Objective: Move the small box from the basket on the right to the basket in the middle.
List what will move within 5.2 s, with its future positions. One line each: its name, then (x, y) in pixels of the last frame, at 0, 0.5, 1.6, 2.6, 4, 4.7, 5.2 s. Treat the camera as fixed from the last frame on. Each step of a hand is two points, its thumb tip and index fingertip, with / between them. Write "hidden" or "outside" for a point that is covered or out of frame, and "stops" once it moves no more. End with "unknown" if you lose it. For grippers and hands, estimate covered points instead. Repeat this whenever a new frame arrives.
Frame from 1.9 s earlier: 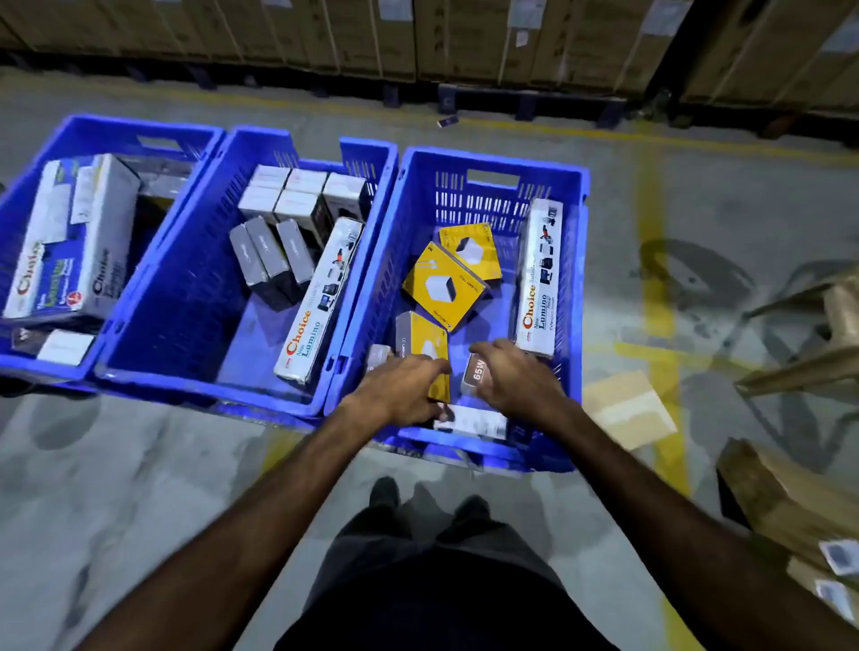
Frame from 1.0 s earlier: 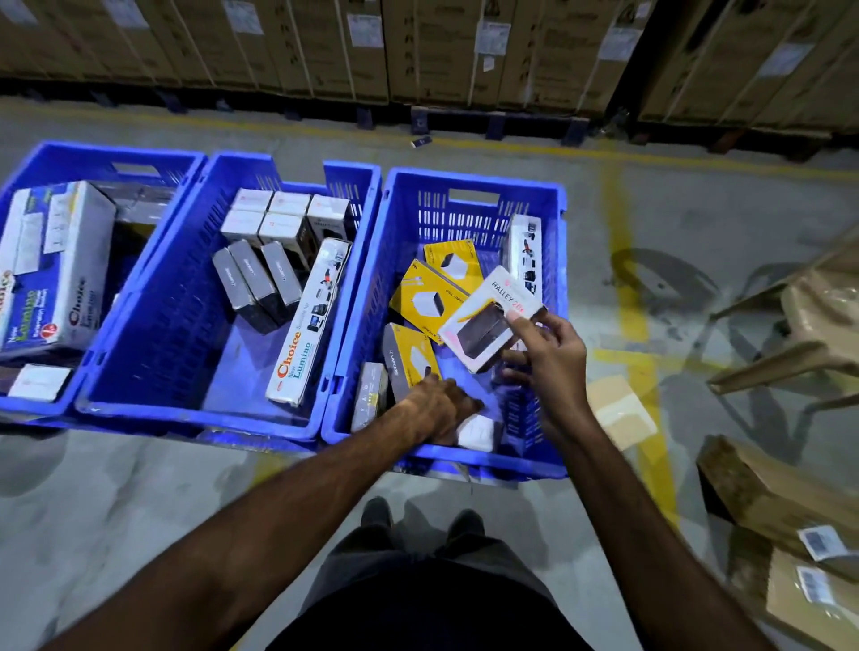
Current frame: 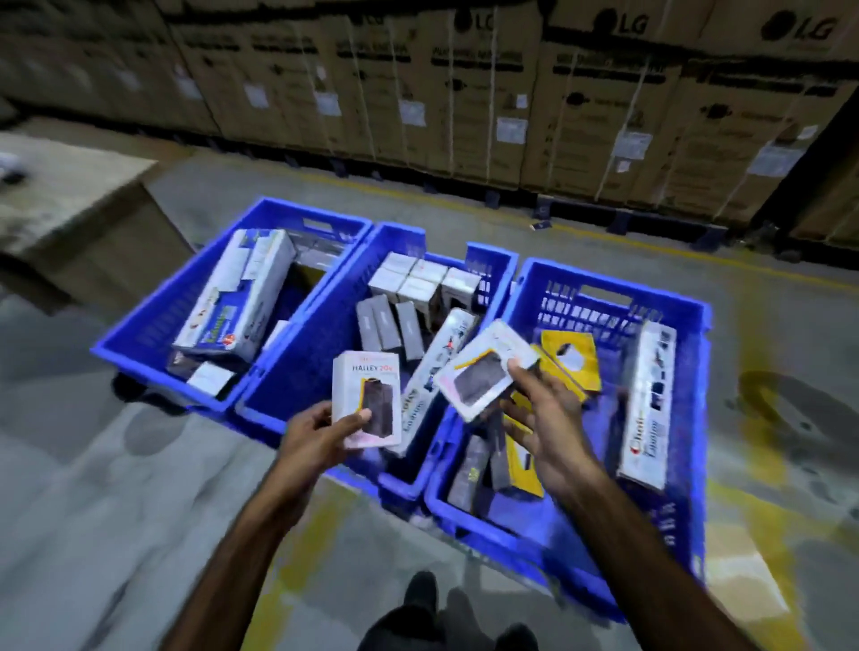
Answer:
small white and brown 65W charger box: (485, 369) (369, 390) (369, 423) stops
small white charger box: (366, 399) (320, 381) (323, 387) stops
yellow box with grey sides: (517, 456) (517, 456) (517, 456) (529, 436) (580, 394) (353, 324) (298, 258)
yellow box with grey sides: (468, 472) (468, 472) (468, 472) (484, 468) (513, 432) (267, 351) (260, 262)
left hand: (367, 419)/(366, 418) (314, 366)/(294, 362) (484, 468)/(481, 451) (487, 461)/(478, 443) (520, 442)/(502, 407) (238, 358)/(215, 345) (238, 260)/(224, 247)
right hand: (508, 366)/(508, 365) (361, 365)/(386, 366) (530, 459)/(538, 451) (539, 448)/(553, 442) (617, 418)/(608, 418) (353, 324)/(367, 336) (262, 246)/(296, 256)

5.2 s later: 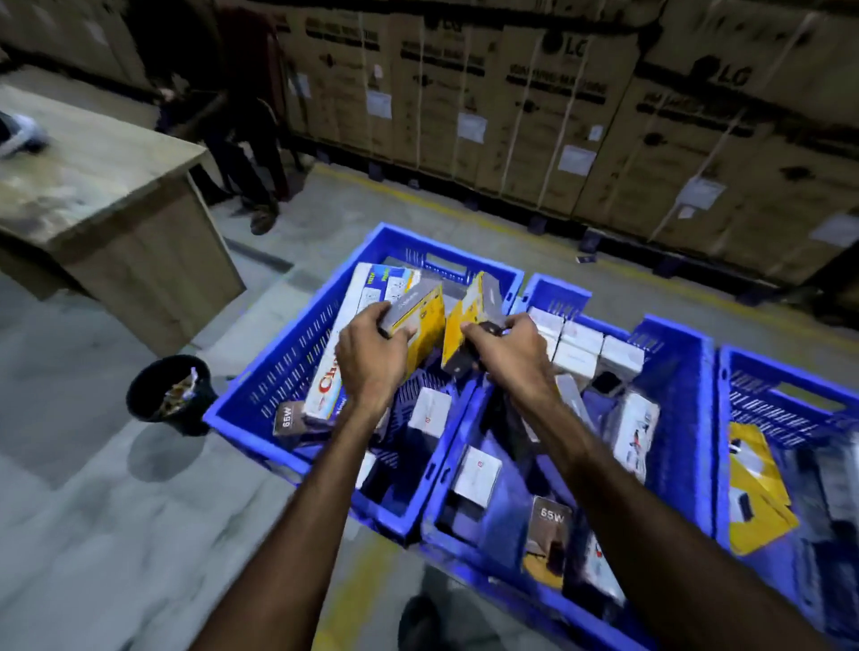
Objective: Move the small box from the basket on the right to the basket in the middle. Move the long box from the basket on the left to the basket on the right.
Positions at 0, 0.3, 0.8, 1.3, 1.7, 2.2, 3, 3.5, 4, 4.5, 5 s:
yellow box with grey sides: (471, 322) (457, 363) (459, 352) stops
yellow box with grey sides: (416, 319) (425, 346) (423, 374) stops
long Choice extension socket box: (352, 336) (352, 336) (352, 336) (367, 344) (364, 344) (429, 298) (832, 473) (824, 558) (821, 594) (831, 613) (831, 613)
left hand: (414, 325)/(391, 304) (409, 329)/(399, 316) (351, 376)/(342, 360) (349, 392)/(324, 374) (346, 383)/(335, 378) (393, 351)/(384, 325) (849, 569)/(791, 521) outside (809, 585)/(822, 581) (806, 546)/(794, 540) (777, 452)/(785, 449)
right hand: (464, 317)/(493, 330) (469, 321)/(476, 348) (432, 383)/(429, 395) (369, 414)/(385, 404) (363, 401)/(381, 393) (417, 368)/(449, 356) outside outside outside (824, 532)/(825, 541) (827, 445)/(824, 446)

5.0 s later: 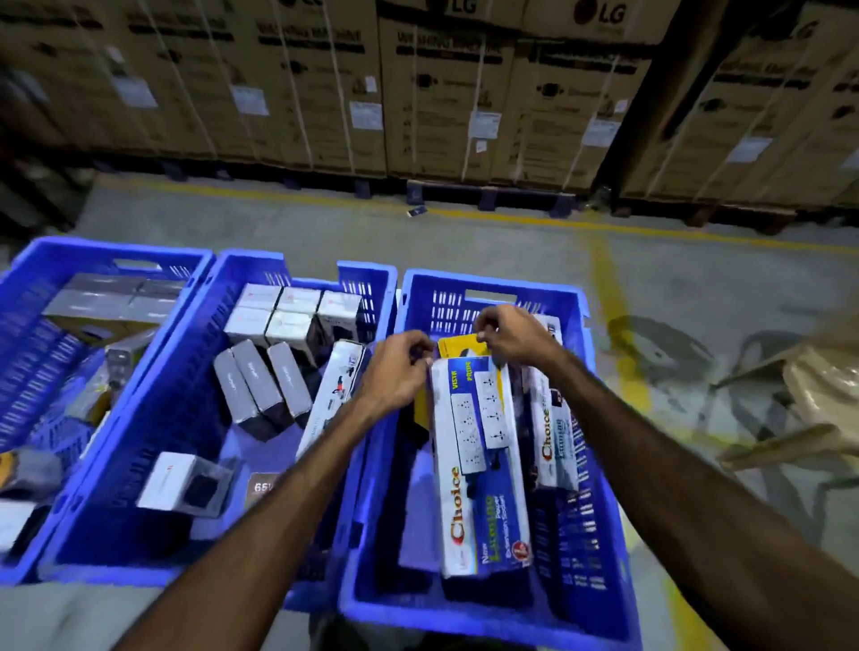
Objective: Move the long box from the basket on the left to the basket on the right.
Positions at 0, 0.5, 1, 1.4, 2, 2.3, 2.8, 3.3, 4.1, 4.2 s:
yellow box with grey sides: (463, 346) (457, 354) (461, 361) (472, 363) (496, 360) (496, 361) (499, 361) (510, 365) (494, 341) (479, 322)
yellow box with grey sides: (423, 407) (423, 407) (423, 407) (432, 427) (430, 447) (431, 446) (440, 437) (473, 344) (378, 320) (363, 337)
left hand: (425, 358)/(433, 353) (416, 367)/(431, 356) (417, 363)/(426, 355) (438, 361)/(434, 360) (454, 442)/(445, 393) (457, 443)/(452, 389) (428, 455)/(462, 419) (441, 362)/(466, 319) (384, 328)/(399, 317) (353, 344)/(375, 329)
right hand: (483, 336)/(479, 338) (487, 365)/(447, 333) (490, 386)/(444, 334) (472, 380)/(466, 340) (496, 373)/(516, 342) (500, 375)/(514, 341) (511, 377)/(524, 346) (527, 393)/(532, 346) (506, 347)/(520, 312) (490, 325)/(512, 304)

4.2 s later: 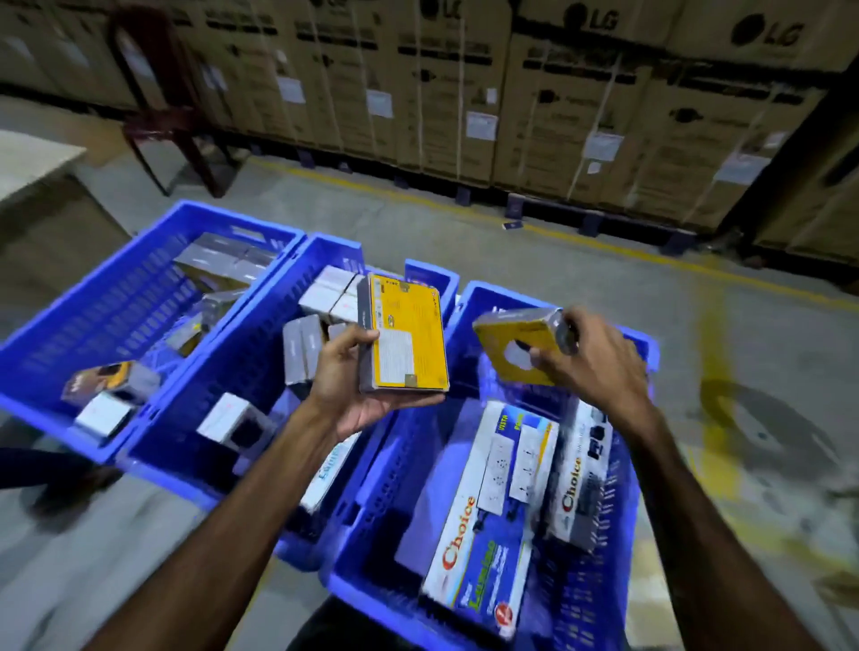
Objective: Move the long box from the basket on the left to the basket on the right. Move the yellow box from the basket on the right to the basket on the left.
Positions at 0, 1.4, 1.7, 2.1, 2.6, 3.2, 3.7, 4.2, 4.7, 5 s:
yellow box with grey sides: (523, 345) (194, 298) (164, 318) stops
yellow box with grey sides: (404, 334) (159, 303) (145, 300) stops
small white and brown 65W charger box: (110, 384) (110, 384) (110, 384) (123, 380) (111, 366) (69, 317) (204, 349) (216, 357) stops
small white charger box: hidden (160, 371) (160, 371) (157, 381) (168, 384) (189, 336) (260, 405) (292, 405) stops
long Choice extension socket box: (331, 470) (331, 470) (331, 470) (331, 470) (331, 470) (331, 470) (331, 470) (331, 470) (348, 392) (334, 371)
left hand: (386, 337)/(416, 329) (87, 297)/(84, 277) (84, 344)/(90, 328) (97, 404)/(120, 353) (96, 381)/(106, 354) (61, 336)/(90, 314) (214, 335)/(233, 300) (241, 422)/(251, 409) (252, 435)/(262, 423) (256, 439)/(269, 425)
right hand: (530, 350)/(560, 333) (178, 276)/(184, 269) (138, 311)/(140, 314) (149, 383)/(170, 361) (154, 393)/(173, 352) (180, 319)/(217, 329) (242, 371)/(290, 360) (307, 421)/(337, 408) (294, 448)/(355, 403) (316, 409)/(366, 367)

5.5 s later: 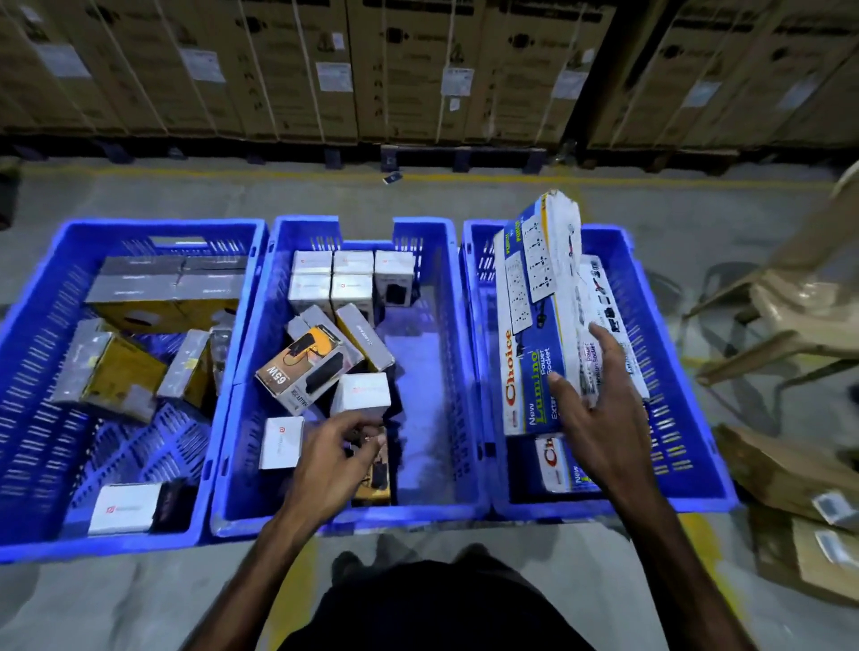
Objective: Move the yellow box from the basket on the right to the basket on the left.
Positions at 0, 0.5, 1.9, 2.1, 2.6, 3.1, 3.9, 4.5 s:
small white charger box: (282, 443) (282, 443) (306, 457) (310, 459) (323, 438) (299, 422) stops
small white and brown 65W charger box: (306, 366) (306, 366) (306, 366) (306, 366) (306, 366) (313, 333) (390, 330) (387, 320)
small white charger box: (361, 396) (361, 396) (385, 396) (392, 396) (393, 397) (407, 397) stops
long Choice extension socket box: (542, 313) (501, 364) (492, 352) stops
yellow box with grey sides: (319, 319) (319, 319) (319, 319) (319, 319) (319, 319) (319, 319) (319, 319) (335, 351)
left hand: (377, 439)/(383, 425) (400, 436)/(404, 425) (284, 456)/(306, 413) (300, 458)/(302, 423) (329, 460)/(333, 404) (306, 361)/(309, 281) (336, 383)/(341, 338) (335, 353)/(355, 340)
right hand: (552, 374)/(591, 327) (494, 430)/(505, 395) (385, 414)/(400, 365) (396, 415)/(404, 369) (409, 409)/(411, 379) (332, 367)/(330, 302) (417, 338)/(424, 307) (383, 357)/(391, 346)

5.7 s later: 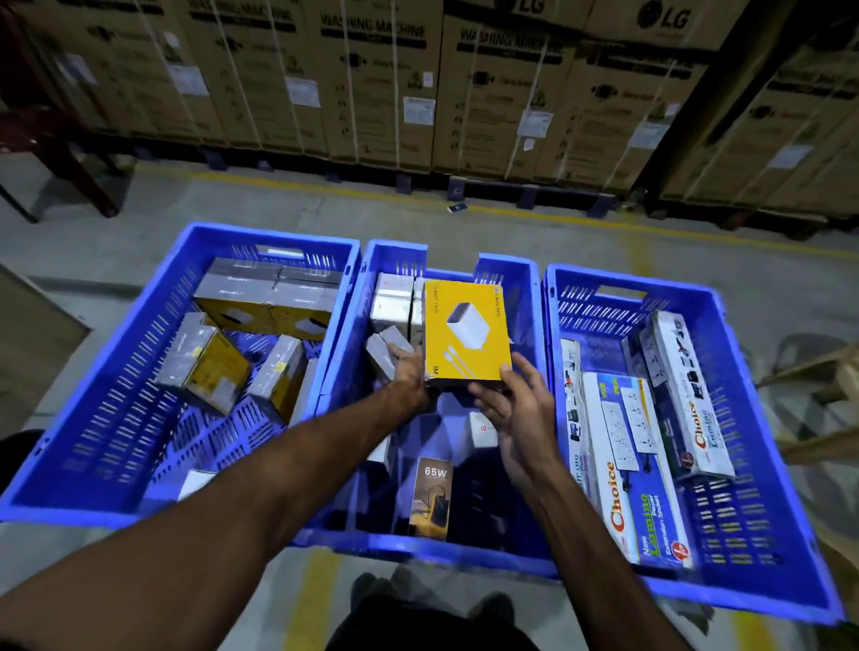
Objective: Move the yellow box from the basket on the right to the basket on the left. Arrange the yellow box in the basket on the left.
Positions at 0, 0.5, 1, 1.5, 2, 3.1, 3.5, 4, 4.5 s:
yellow box with grey sides: (466, 332) (481, 304) (298, 348) (220, 402) (221, 413) stops
yellow box with grey sides: hidden (420, 345) (110, 395) (128, 452) (116, 492) stops
yellow box with grey sides: (380, 357) (380, 357) (380, 357) (380, 357) (387, 368) (215, 310) (261, 329) stops
right hand: (502, 367)/(508, 353) (518, 346)/(520, 329) (338, 347)/(339, 334) (223, 395)/(220, 366) (399, 382)/(405, 364) (218, 284)/(222, 268) (317, 347)/(318, 347) (409, 459)/(405, 446) (219, 489)/(208, 468)

